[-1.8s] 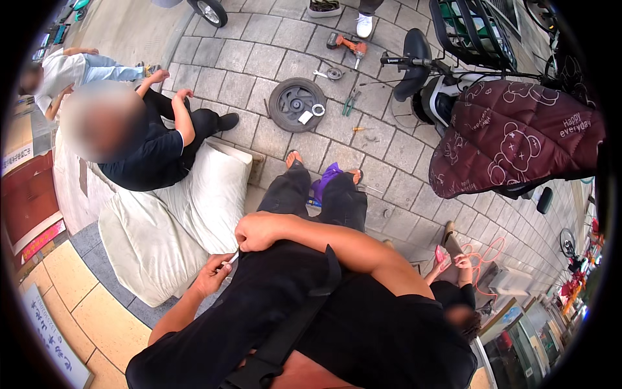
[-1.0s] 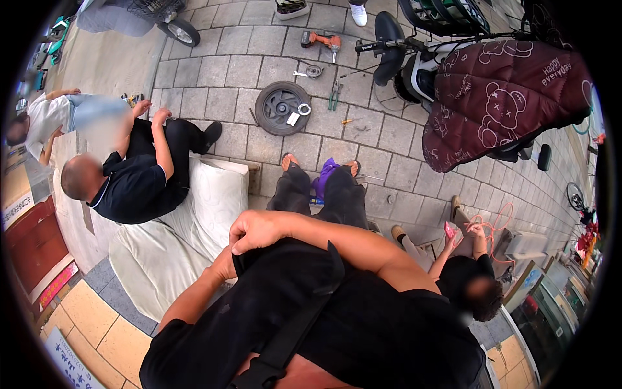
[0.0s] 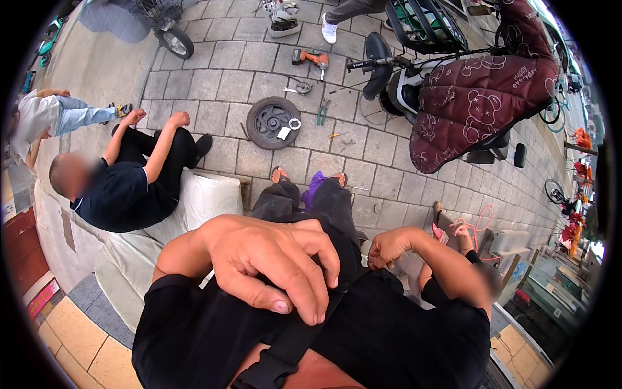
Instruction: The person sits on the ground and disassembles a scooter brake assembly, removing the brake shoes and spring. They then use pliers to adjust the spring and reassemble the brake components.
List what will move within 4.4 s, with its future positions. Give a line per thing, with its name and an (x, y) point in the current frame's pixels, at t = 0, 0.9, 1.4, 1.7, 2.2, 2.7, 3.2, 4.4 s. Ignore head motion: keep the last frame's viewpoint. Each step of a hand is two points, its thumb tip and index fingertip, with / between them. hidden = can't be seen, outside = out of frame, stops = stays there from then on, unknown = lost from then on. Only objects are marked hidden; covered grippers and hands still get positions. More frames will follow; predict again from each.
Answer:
small white and red box: (284, 133) (284, 133) (284, 133) (284, 133) (284, 133) (284, 133) (284, 134) (304, 169)
left hand: (288, 309)/(314, 319) (160, 376)/(179, 377) (242, 272)/(274, 268) (274, 221)/(272, 219) (290, 248)/(295, 240) (265, 201)/(266, 196) (286, 144)/(282, 130) (303, 122)/(304, 124)
right hand: (378, 268)/(375, 270) (371, 298)/(369, 296) (385, 278)/(389, 275) (374, 223)/(375, 221) (391, 248)/(394, 249) (355, 228)/(358, 229) (302, 131)/(294, 119) (334, 100)/(336, 100)

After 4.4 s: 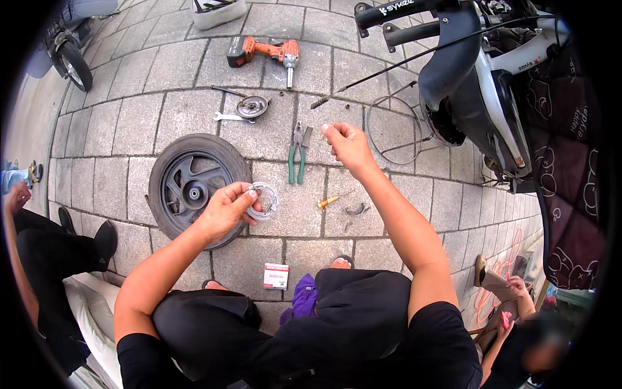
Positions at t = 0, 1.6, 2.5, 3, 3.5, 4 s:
silver brake shoe ring: (261, 201) (213, 187) (175, 172) (186, 175) (184, 176) (179, 177)
round gray brake backing plate: (252, 107) (240, 127) (226, 167) (229, 180) (227, 177) (222, 206)
left hand: (254, 193)/(259, 196) (206, 186)/(211, 184) (180, 171)/(189, 169) (200, 188)/(191, 178) (198, 187)/(195, 178) (188, 179)/(194, 174)
right hand: (323, 128)/(325, 129) (252, 126)/(253, 126) (247, 158)/(234, 153) (261, 164)/(247, 153) (251, 161)/(239, 153) (238, 181)/(233, 174)

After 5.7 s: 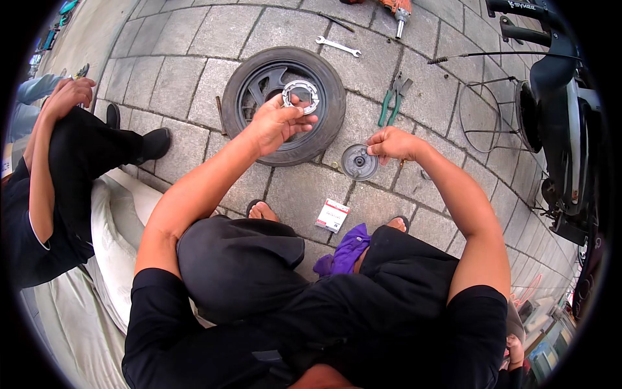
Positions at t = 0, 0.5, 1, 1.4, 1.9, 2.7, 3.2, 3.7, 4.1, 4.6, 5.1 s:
silver brake shoe ring: (300, 97) (322, 117) (334, 135) (360, 153) (361, 156) (360, 156) (362, 154) (363, 162) stops
left hand: (301, 109)/(298, 101) (319, 131)/(320, 117) (328, 145)/(335, 132) (349, 156)/(356, 146) (351, 150)/(355, 152) (352, 154)/(353, 155) (356, 160)/(352, 157) (358, 172)/(350, 170) stops
right hand: (369, 151)/(367, 149) (369, 151)/(366, 146) (368, 129)/(367, 127) (371, 137)/(366, 135) (378, 151)/(369, 150) (370, 156)/(364, 158) (365, 167)/(367, 167) (364, 173)/(367, 175) (364, 169)/(370, 171) stops

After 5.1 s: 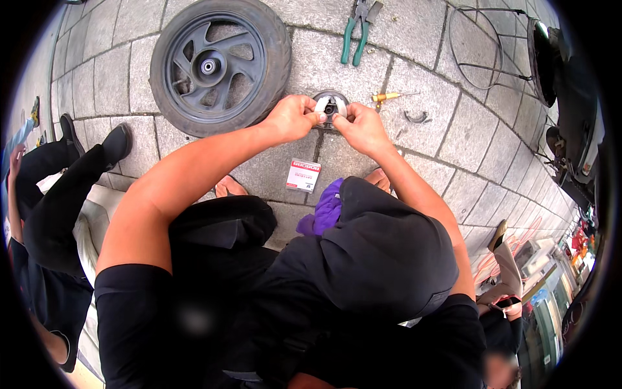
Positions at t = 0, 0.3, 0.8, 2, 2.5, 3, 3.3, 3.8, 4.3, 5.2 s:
silver brake shoe ring: (330, 108) (329, 107) (329, 106) (328, 107) (328, 107) (327, 102) (327, 104) (323, 103) (323, 91) (286, 59)
round gray brake backing plate: (330, 108) (330, 108) (330, 108) (328, 106) (329, 105) (329, 103) (329, 104) (325, 106) (324, 95) (281, 67)
left hand: (321, 118)/(317, 114) (319, 114)/(316, 112) (322, 114)/(317, 110) (321, 111)/(318, 111) (323, 112)/(303, 82) (322, 111)/(310, 74) (321, 112)/(311, 74) (312, 107)/(305, 73) (317, 101)/(304, 64) (285, 77)/(261, 46)
right hand: (335, 118)/(342, 121) (336, 117)/(347, 119) (335, 114)/(345, 117) (340, 110)/(348, 112) (339, 112)/(344, 113) (340, 111)/(341, 102) (339, 111)/(339, 100) (337, 108)/(336, 98) (337, 99)/(340, 88) (304, 69)/(313, 50)

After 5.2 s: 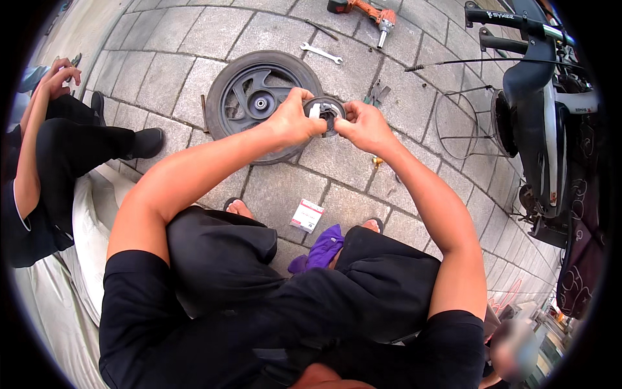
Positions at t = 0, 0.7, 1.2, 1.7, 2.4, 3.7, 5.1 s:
silver brake shoe ring: (325, 115) (328, 116) (327, 117) (327, 118) (327, 119) (324, 129) (316, 115)
round gray brake backing plate: (326, 116) (329, 118) (329, 119) (329, 117) (328, 119) (324, 130) (315, 116)
left hand: (323, 126)/(309, 101) (325, 126)/(310, 125) (327, 126)/(313, 127) (324, 128)/(317, 122) (317, 126)/(312, 93) (317, 126)/(307, 129) (308, 110)/(296, 117)
right hand: (336, 124)/(341, 115) (333, 123)/(341, 122) (332, 122)/(336, 124) (333, 124)/(340, 121) (335, 125)/(340, 123) (332, 128)/(333, 131) (381, 158)/(382, 173)

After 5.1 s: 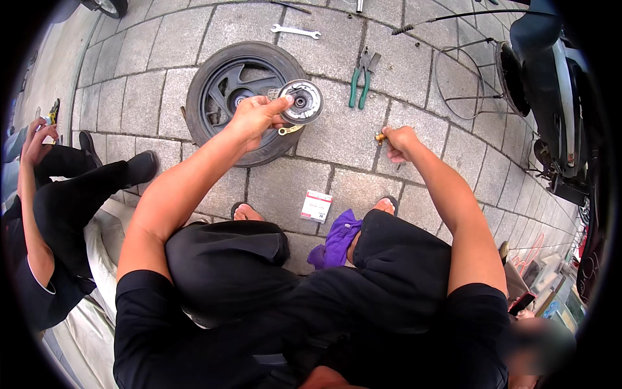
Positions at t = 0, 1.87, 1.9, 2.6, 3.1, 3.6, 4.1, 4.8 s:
silver brake shoe ring: (300, 101) (306, 99) (305, 99) (315, 102) (311, 104) (301, 104) (295, 106) (282, 115)
round gray brake backing plate: (300, 102) (290, 105) (289, 105) (281, 117) (287, 115) (286, 108) (284, 108) (282, 115)
left hand: (290, 98)/(280, 108) (304, 108)/(302, 67) (302, 109)/(302, 67) (280, 108)/(304, 81) (290, 110)/(307, 83) (303, 115)/(301, 77) (304, 114)/(300, 80) (274, 95)/(299, 83)
right hand: (383, 129)/(388, 144) (314, 114)/(315, 119) (312, 115)/(314, 121) (316, 97)/(314, 110) (305, 118)/(321, 123) (300, 133)/(314, 129) (298, 132)/(303, 131) (311, 127)/(303, 116)

